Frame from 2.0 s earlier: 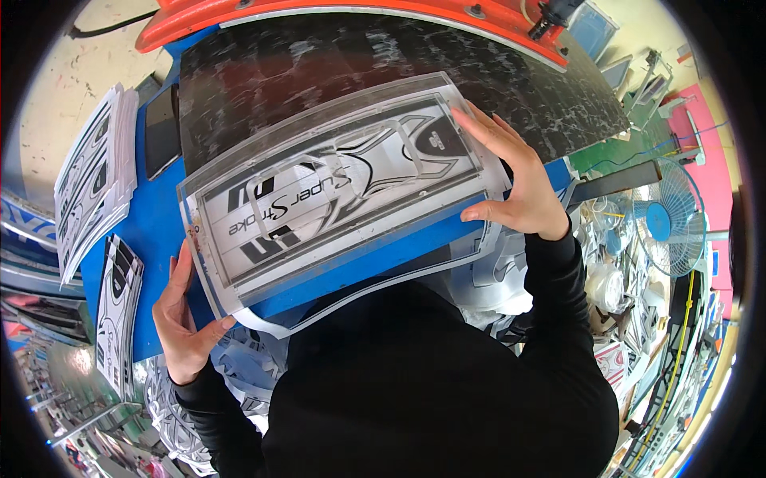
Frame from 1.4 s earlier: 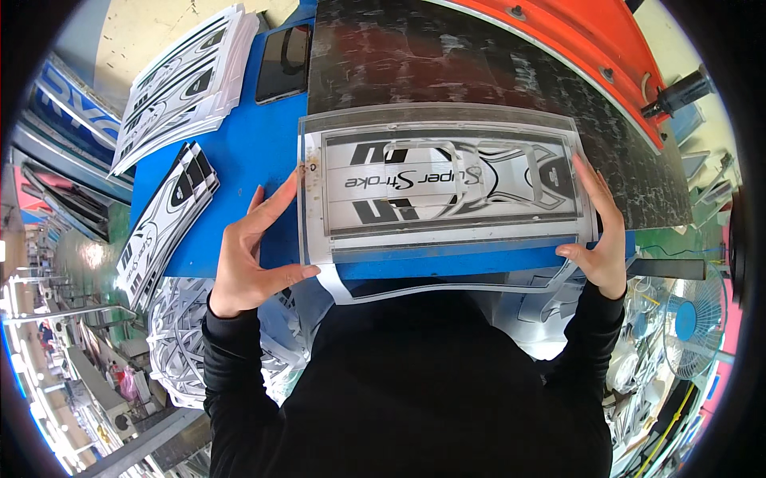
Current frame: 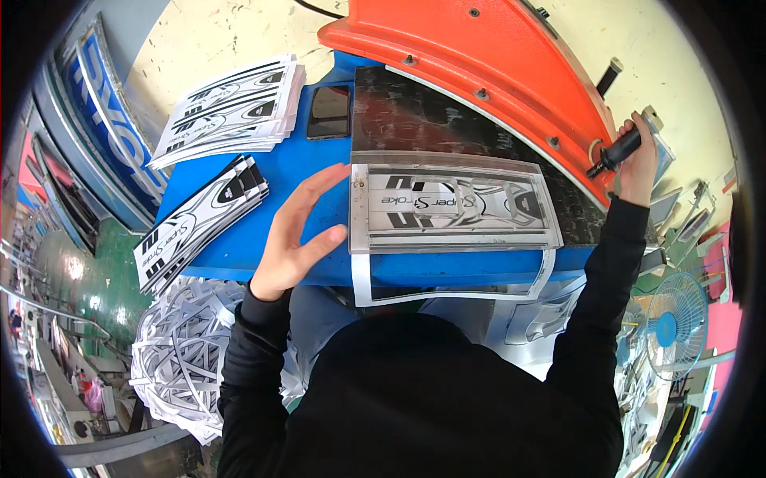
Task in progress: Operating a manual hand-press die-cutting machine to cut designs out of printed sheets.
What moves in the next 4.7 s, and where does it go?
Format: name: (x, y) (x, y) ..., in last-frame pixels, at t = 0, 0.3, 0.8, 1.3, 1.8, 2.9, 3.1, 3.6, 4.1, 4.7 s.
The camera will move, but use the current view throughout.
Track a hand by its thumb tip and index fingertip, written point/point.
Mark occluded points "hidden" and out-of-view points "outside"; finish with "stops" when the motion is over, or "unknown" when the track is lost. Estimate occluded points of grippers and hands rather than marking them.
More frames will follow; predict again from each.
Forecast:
clear acrylic cutting die: (456, 206) (456, 206) (456, 206) (456, 206) (456, 206) (456, 206) (456, 206) (456, 206) (445, 209) (442, 192)
orange swing press head with handles: (503, 66) (491, 85) (429, 86) (424, 109) (409, 120) (495, 84) (506, 72) (518, 67) (515, 93) (515, 93)
left hand: (346, 232)/(339, 165) (442, 231)/(458, 139) (472, 161)/(516, 91) (331, 145)/(310, 112) (340, 166)/(288, 103) (373, 266)/(349, 182) (372, 267)/(348, 184) (369, 265)/(348, 186) stops
right hand: (633, 114)/(631, 114) (634, 138)/(618, 126) (620, 109)/(651, 91) (612, 115)/(636, 115) (613, 118)/(644, 112) (655, 137)/(631, 138) (636, 117)/(634, 132) (634, 110)/(632, 115) (478, 261)/(494, 207) (496, 244)/(510, 199)

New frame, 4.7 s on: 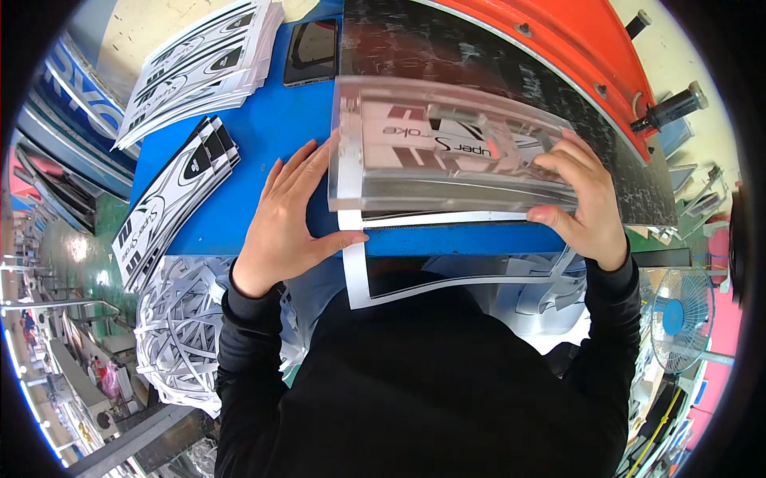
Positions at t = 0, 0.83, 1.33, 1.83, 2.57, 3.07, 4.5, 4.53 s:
clear acrylic cutting die: (457, 148) (654, 136) (651, 133) (633, 134) (651, 142) (645, 144) (661, 126) (662, 124)
white sheet with cut-out windows: (457, 219) (457, 219) (457, 219) (457, 219) (238, 231) (49, 254) hidden hidden
cut-out SuperStroke printed piece: (455, 155) (476, 168) (425, 49) (168, 191) stops
printed sheet with two SuperStroke designs: (191, 67) (191, 67) (191, 67) (191, 67) (191, 67) (191, 67) (466, 134) (466, 134)
left hand: (361, 239)/(337, 138) (430, 196)/(452, 172) (347, 48)/(354, 38) (143, 258)/(142, 244) (115, 197)/(105, 162) (31, 235)/(19, 216) (480, 219)/(501, 176) (482, 221)/(501, 176)
right hand: (525, 223)/(544, 166) (654, 215)/(617, 154) (654, 209)/(615, 150) (666, 216)/(623, 156) (668, 233)/(643, 178) (666, 227)/(641, 172) (654, 227)/(634, 174) (653, 226)/(634, 175)

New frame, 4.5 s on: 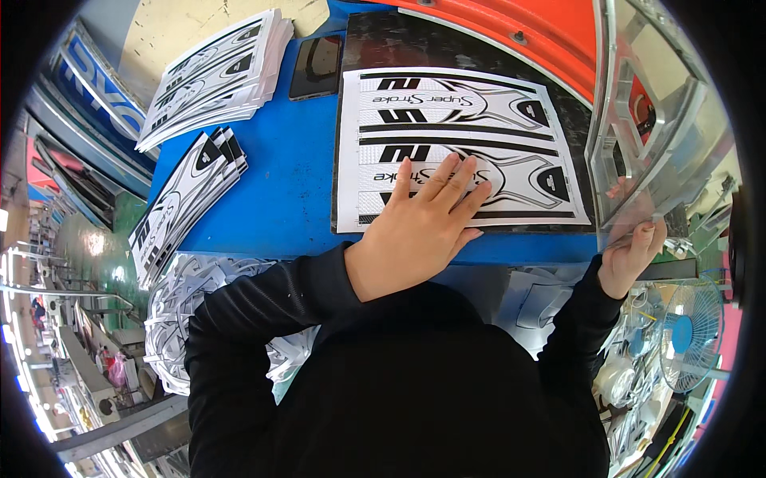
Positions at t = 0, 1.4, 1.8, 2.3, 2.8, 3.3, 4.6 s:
clear acrylic cutting die: (655, 119) (447, 170) (444, 172) (473, 175) (488, 180) stops
left hand: (471, 229)/(489, 184) (347, 257)/(332, 151) (340, 255)/(330, 157) (329, 258)/(313, 160) (333, 252)/(305, 161) (331, 252)/(301, 163) (326, 256)/(302, 163)
right hand: (650, 231)/(632, 178) (491, 245)/(520, 193) (489, 248)/(518, 196) (542, 247)/(580, 150) (539, 248)/(573, 162) stops

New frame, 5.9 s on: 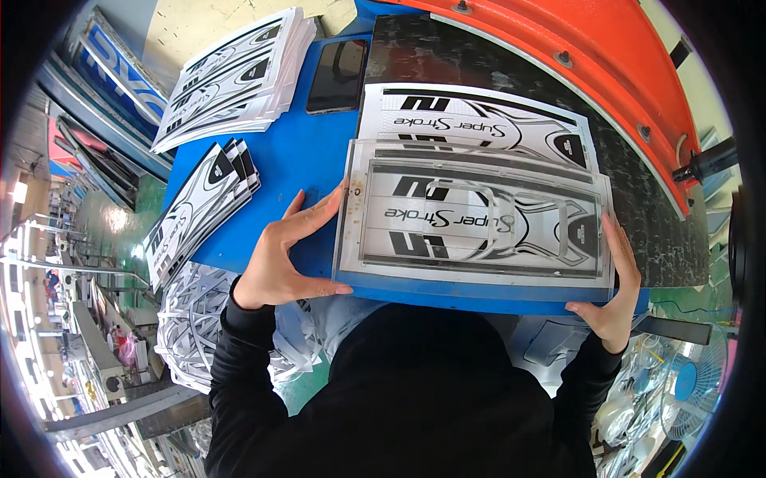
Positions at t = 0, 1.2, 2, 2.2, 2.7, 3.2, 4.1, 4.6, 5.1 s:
clear acrylic cutting die: (476, 222) (482, 218) (492, 211) stops
orange swing press head with handles: (598, 54) (598, 54) (602, 44) (604, 51) (597, 91) (584, 219) (466, 189) (498, 157) (564, 106)
left hand: (342, 296)/(344, 194) (346, 291)/(347, 195) (359, 277)/(344, 183) (349, 264)/(336, 177) (377, 276)/(372, 144) unknown

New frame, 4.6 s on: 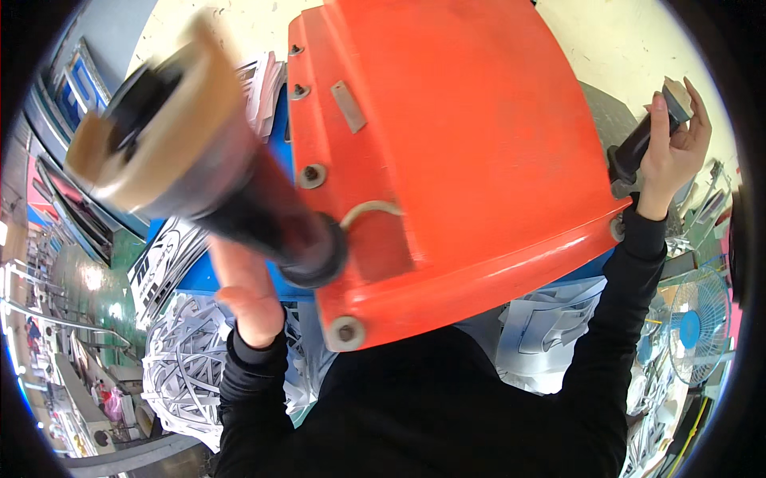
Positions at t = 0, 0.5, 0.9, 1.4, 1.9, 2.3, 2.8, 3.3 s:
clear acrylic cutting die: (458, 206) (458, 206) (458, 206) (458, 206) (447, 208) (444, 191) (483, 124) (619, 150)
orange swing press head with handles: (455, 155) (502, 101) (508, 66) (513, 39) (513, 52) stops
printed sheet with two SuperStroke designs: (440, 174) (440, 174) (440, 174) (440, 174) (440, 174) (440, 174) (440, 174) (458, 181)
left hand: (218, 313)/(216, 166) (361, 276)/(325, 200) (365, 288)/(331, 200) (359, 284)/(326, 200) (362, 285)/(320, 195) (356, 281)/(298, 183) (377, 254)/(335, 183) (451, 256)/(461, 200)
right hand: (653, 93)/(681, 83) (661, 120)/(643, 83) (661, 112)/(648, 111) (644, 81)/(645, 91) (492, 274)/(505, 217) (487, 272)/(514, 218) (549, 241)/(558, 188) (636, 216)/(596, 178)

